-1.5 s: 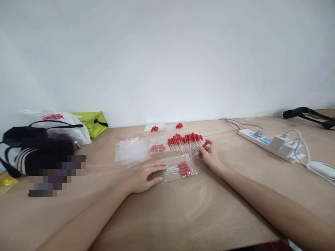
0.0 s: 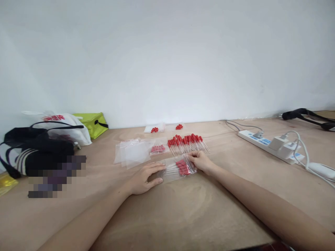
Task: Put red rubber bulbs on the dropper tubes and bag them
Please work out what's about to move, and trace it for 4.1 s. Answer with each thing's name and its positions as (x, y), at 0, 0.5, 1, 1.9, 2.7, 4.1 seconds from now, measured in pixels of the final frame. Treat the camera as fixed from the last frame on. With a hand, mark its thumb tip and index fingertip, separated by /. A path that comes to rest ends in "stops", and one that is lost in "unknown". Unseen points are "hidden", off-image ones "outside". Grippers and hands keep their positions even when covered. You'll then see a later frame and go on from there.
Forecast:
clear zip bag of red droppers: (176, 169) (176, 169) (177, 169) (166, 166) (144, 149) (156, 146)
left hand: (162, 180)/(168, 168) (162, 180)/(168, 168) (161, 180)/(168, 168) (166, 167)/(169, 159) (152, 143)/(145, 132) (129, 145)/(132, 143)
right hand: (185, 155)/(187, 160) (184, 161)/(190, 162) (181, 163)/(180, 161) (178, 170)/(178, 163) (178, 169)/(179, 165) (180, 170)/(180, 167)

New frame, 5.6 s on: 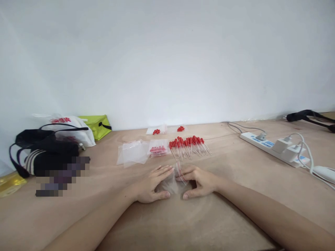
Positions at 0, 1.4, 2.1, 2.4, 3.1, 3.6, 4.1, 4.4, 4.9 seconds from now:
dropper with red bulb: hidden hidden hidden hidden hidden (199, 153) (187, 159) (179, 169) (180, 171)

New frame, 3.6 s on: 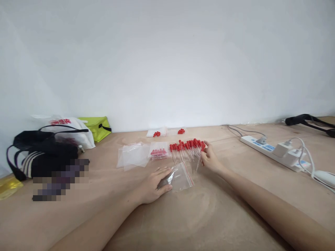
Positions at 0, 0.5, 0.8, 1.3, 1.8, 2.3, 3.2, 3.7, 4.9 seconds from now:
dropper with red bulb: (200, 157) (189, 163) (181, 174) (183, 175) (177, 177) stops
dropper with red bulb: hidden hidden hidden hidden hidden (184, 145) (185, 165) (178, 174) (178, 178)
left hand: (172, 187)/(173, 170) (171, 187)/(173, 168) (171, 187)/(173, 168) (165, 187)/(169, 173) (166, 187)/(171, 177) (166, 187)/(171, 177) (166, 186)/(170, 168) (167, 186)/(172, 174) (165, 183)/(172, 177)
right hand: (200, 151)/(202, 142) (192, 161)/(195, 158) (186, 174)/(186, 171) (189, 174)/(183, 172) (189, 158)/(190, 160) (179, 140)/(181, 141) (193, 157)/(196, 160) (185, 172)/(186, 178) (200, 144)/(201, 144)

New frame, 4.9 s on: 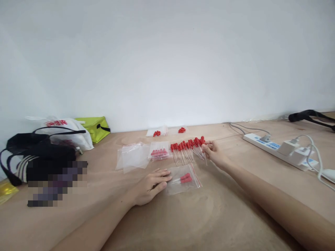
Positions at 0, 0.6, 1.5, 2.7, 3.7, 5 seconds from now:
dropper with red bulb: (204, 150) (199, 159) (180, 177) stops
dropper with red bulb: hidden hidden hidden (200, 146) (203, 147) (177, 174)
right hand: (202, 144)/(203, 144) (200, 154)/(202, 154) (190, 164)/(194, 168) (196, 143)/(197, 137) (200, 145)/(206, 134) (197, 156)/(197, 157)

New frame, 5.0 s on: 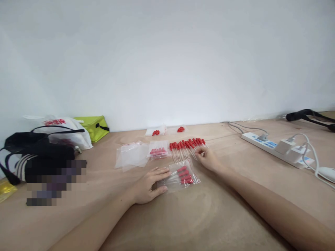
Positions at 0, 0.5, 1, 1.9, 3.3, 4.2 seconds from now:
clear zip bag: (180, 177) (179, 176) (179, 177) (177, 177) (178, 182) (161, 176)
dropper with red bulb: hidden (205, 146) (200, 157) (177, 173) (177, 176) hidden
left hand: (166, 189)/(173, 174) (166, 190)/(172, 175) (166, 190)/(172, 174) (166, 190)/(171, 171) (164, 193)/(171, 177) (159, 166)/(154, 156)
right hand: (196, 155)/(195, 156) (201, 145)/(201, 142) (199, 153)/(203, 149) (184, 167)/(189, 167) (185, 168)/(190, 172) (180, 184)/(181, 180)

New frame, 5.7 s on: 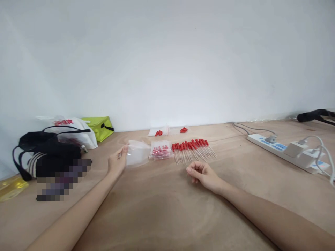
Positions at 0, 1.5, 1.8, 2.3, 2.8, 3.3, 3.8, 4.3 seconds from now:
clear zip bag: (137, 150) (180, 178) (179, 178) (178, 178) (179, 177) (179, 177) stops
dropper with red bulb: hidden hidden hidden hidden hidden (194, 147) (204, 141) (203, 161)
right hand: (187, 170)/(189, 174) (200, 181)/(197, 182) (199, 182)/(194, 179) (198, 206)/(184, 181) (199, 200)/(186, 185) (188, 143)/(191, 143) (204, 133)/(205, 134) (208, 151)/(212, 153)

